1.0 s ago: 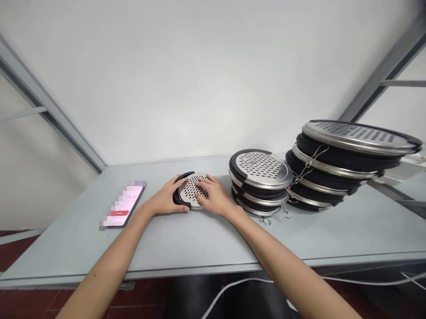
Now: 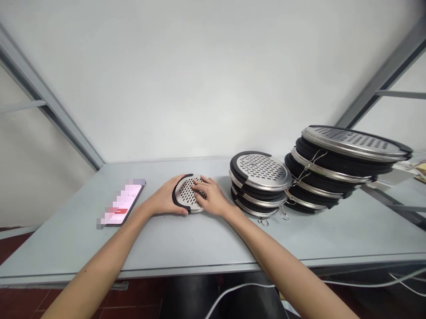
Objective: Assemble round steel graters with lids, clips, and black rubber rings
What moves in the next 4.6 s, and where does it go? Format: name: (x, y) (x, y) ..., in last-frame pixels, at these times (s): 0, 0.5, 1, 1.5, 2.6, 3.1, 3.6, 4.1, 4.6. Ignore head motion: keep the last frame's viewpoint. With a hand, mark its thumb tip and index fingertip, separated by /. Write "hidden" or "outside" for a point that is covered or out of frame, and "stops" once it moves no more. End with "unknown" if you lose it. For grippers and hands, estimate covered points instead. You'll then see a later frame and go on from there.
left hand: (188, 214)/(187, 175) (190, 213)/(188, 175) (179, 202)/(176, 173) (178, 203)/(178, 176) (177, 201)/(178, 175) stops
right hand: (195, 195)/(190, 187) (195, 194)/(194, 175) (194, 193)/(201, 174) (194, 210)/(198, 178) (194, 205)/(199, 174) stops

